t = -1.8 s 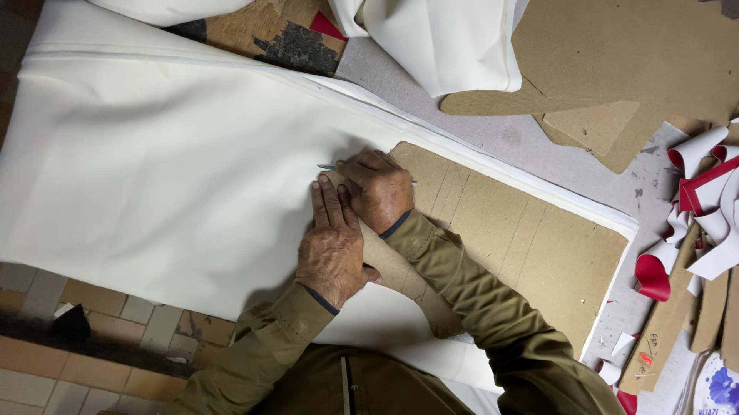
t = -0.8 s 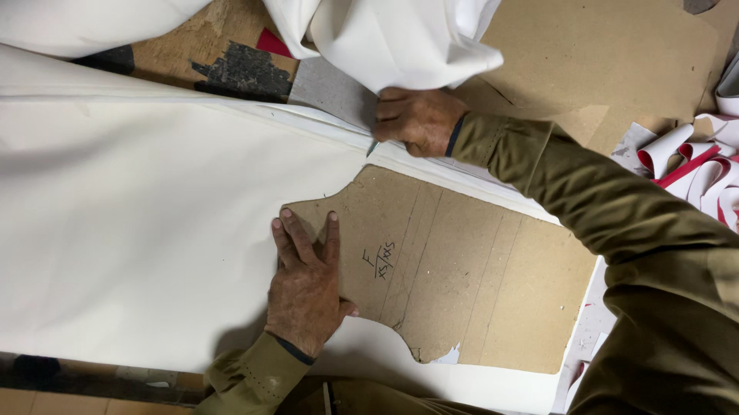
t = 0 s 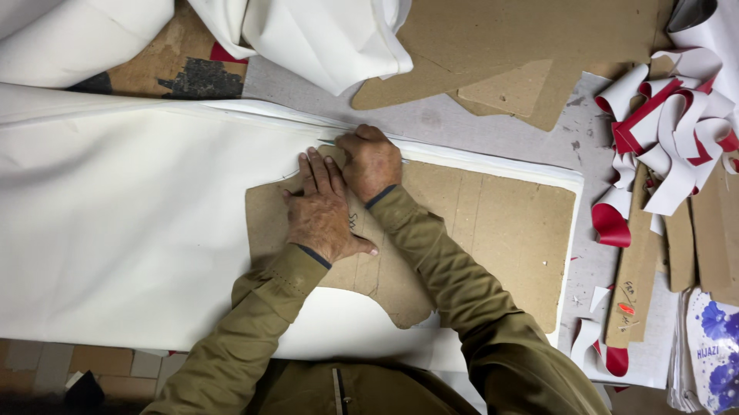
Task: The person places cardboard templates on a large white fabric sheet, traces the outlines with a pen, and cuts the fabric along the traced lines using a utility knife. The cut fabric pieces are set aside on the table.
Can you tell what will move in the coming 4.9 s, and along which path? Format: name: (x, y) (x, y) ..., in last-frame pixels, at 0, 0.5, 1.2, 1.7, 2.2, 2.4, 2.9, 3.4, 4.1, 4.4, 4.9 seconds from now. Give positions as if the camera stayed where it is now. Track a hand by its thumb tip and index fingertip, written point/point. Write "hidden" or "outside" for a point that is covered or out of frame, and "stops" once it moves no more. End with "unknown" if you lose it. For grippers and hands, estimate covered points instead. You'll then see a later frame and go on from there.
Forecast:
teal utility knife: (337, 143) (423, 164) (593, 200) (592, 223) (583, 214) (579, 242) (564, 335) (573, 382) (540, 298) (442, 306) (257, 236)
left hand: (376, 253)/(326, 160) (376, 252)/(319, 159) (358, 248)/(308, 160) (541, 273)/(564, 219) (550, 292)/(581, 204) (555, 293)/(581, 202) (552, 292)/(579, 204) (548, 292)/(573, 204) (352, 211)/(389, 202) (307, 214)/(367, 196) (291, 202)/(375, 198)
right hand: (345, 150)/(338, 140) (433, 176)/(421, 165) (605, 212)/(598, 203) (592, 233)/(600, 219) (578, 221)/(583, 203) (576, 248)/(580, 229) (560, 337)/(567, 316) (573, 380)/(576, 360) (523, 305)/(548, 292) (443, 317)/(438, 303) (246, 232)/(258, 209)

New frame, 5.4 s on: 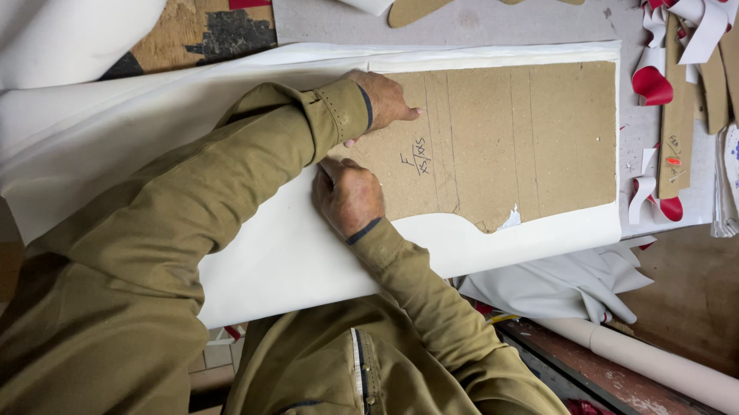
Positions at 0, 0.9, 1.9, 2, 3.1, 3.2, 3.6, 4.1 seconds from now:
teal utility knife: (328, 178) (374, 255) (413, 218) (428, 212) (508, 238) (511, 231) (503, 230) (503, 229)
left hand: (372, 124)/(416, 117) (346, 206)/(390, 144) (354, 189)/(405, 145) (352, 189)/(404, 145) (462, 256)/(467, 198) (473, 264)/(475, 202) (453, 267)/(474, 207) (454, 266)/(482, 204)
right hand: (323, 177)/(323, 165) (374, 259)/(362, 240) (400, 236)/(380, 217) (413, 230)/(395, 211) (506, 244)/(494, 230) (506, 242)/(490, 229) (487, 240)/(470, 235) (487, 243)/(471, 230)

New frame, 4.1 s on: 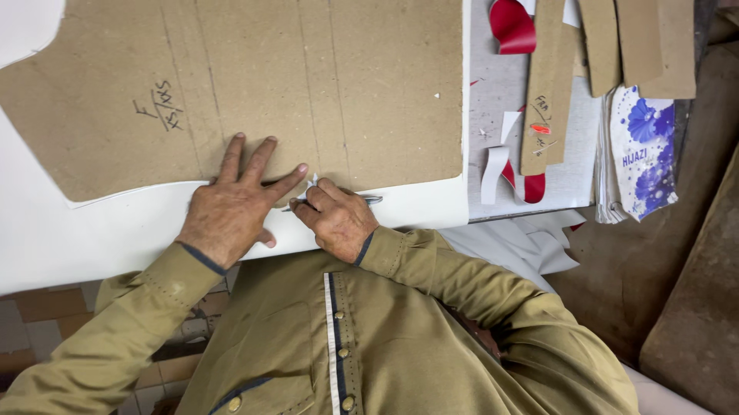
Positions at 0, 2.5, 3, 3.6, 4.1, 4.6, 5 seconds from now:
teal utility knife: (333, 203) (536, 97) stops
cardboard template marked F XS/XXS: (248, 92) (282, 105) (297, 96) (335, 91) outside outside outside
shaped white fabric panel: hidden hidden hidden hidden (281, 132) (288, 118) (306, 134)
right hand: (318, 219)/(295, 202) (476, 100)/(483, 103) (521, 200)/(486, 137) (435, 181)/(443, 171) outside (432, 106)/(484, 75) (438, 100)/(491, 84)

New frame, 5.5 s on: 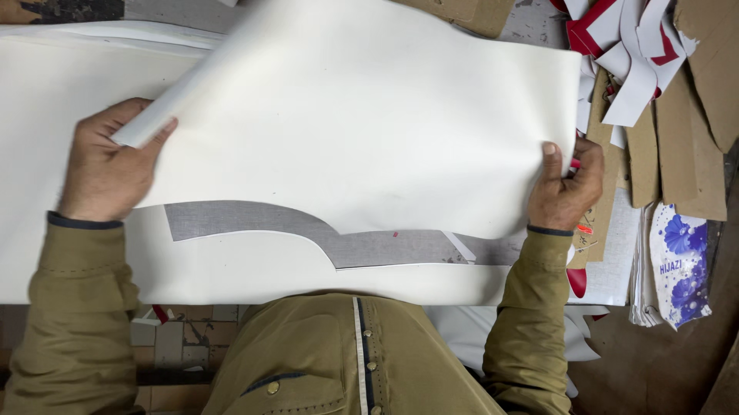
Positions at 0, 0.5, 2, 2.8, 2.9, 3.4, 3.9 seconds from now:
teal utility knife: (569, 169) (569, 169) (569, 169) (580, 176) (561, 174) (619, 152) (268, 110)
shaped white fabric panel: (358, 133) (295, 159) hidden outside stops
narrow white fabric offcut strips: (392, 69) (392, 69) (392, 69) (408, 55) (402, 52) (392, 57) (379, 56)
left hand: (159, 125)/(165, 118) (229, 141)/(235, 117) unknown
right hand: (539, 143)/(553, 148) (494, 157)/(499, 152) (501, 143)/(523, 130) (577, 190)/(582, 176) (553, 183)/(567, 166) (597, 156)/(601, 156) (261, 106)/(262, 93)

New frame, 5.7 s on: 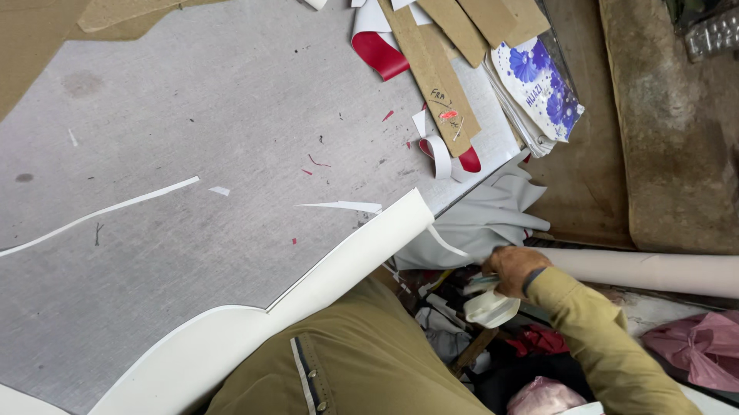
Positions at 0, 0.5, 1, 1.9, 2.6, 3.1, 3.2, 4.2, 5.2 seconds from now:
teal utility knife: (483, 282) (435, 222) (446, 229) (368, 40) (371, 99) (405, 158) stops
large white fabric sheet: hidden outside outside (95, 336) outside stops
cardboard template with taped seam: outside outside outside outside outside outside outside outside (368, 24)
small angular cardboard template: (127, 12) (127, 12) (127, 12) (127, 12) (127, 12) (127, 12) (127, 12) (127, 12) outside
right hand: (499, 295)/(484, 275) (408, 246)/(440, 207) (424, 239)/(427, 233) (332, 46)/(336, 35) (355, 99)/(373, 68) (352, 269)/(379, 205) (358, 262)/(384, 200) (268, 12)/(257, 4) (511, 128)/(499, 154)

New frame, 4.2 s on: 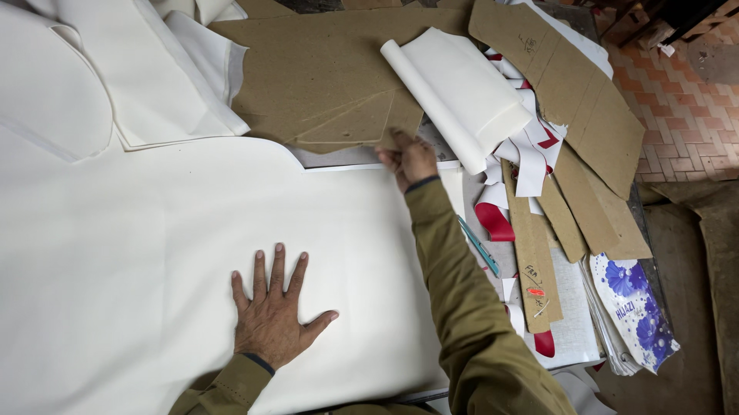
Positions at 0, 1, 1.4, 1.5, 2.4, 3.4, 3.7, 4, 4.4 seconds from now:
cardboard template with taped seam: (387, 121) (452, 175) (473, 243) (429, 208) (273, 286) (336, 307) (341, 303) (334, 303) (333, 304)
small angular cardboard template: (350, 122) (395, 97) (359, 130) hidden hidden hidden hidden hidden hidden
left hand: (334, 314)/(301, 257) (299, 169)/(306, 160) (328, 228)/(316, 203) (311, 203)/(300, 184) (360, 187)/(379, 156) (213, 359)/(204, 321) (241, 373)/(213, 347) outside/(220, 382) outside/(213, 387)
right hand: (397, 137)/(391, 131) (551, 233)/(540, 246) (657, 302)/(619, 271) (598, 279)/(579, 272) (511, 282)/(447, 233) (457, 294)/(458, 274) (445, 321)/(462, 295) (441, 358)/(453, 323) (444, 359)/(456, 326)

